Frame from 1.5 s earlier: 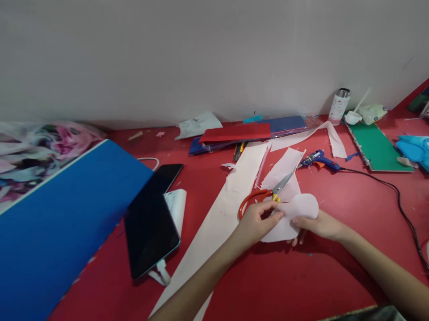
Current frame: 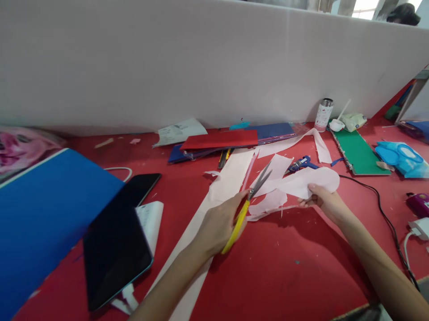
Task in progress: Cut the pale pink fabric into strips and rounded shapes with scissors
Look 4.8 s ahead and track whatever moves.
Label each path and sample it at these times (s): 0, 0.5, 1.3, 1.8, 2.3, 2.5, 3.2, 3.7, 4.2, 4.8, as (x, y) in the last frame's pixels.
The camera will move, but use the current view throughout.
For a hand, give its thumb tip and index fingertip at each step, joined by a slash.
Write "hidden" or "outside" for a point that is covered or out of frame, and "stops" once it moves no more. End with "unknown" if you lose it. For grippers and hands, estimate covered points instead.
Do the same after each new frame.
scissors with red and yellow handles: (249, 197) (257, 204) (258, 207) (259, 207) (258, 208) (258, 207) (260, 210) stops
left hand: (241, 214)/(247, 196) (248, 216)/(259, 199) (252, 218)/(258, 202) (253, 216)/(260, 204) (251, 216)/(259, 204) (251, 216)/(257, 204) (253, 217)/(257, 212) (254, 217)/(256, 215) (254, 218)/(257, 215) (256, 217)/(259, 210)

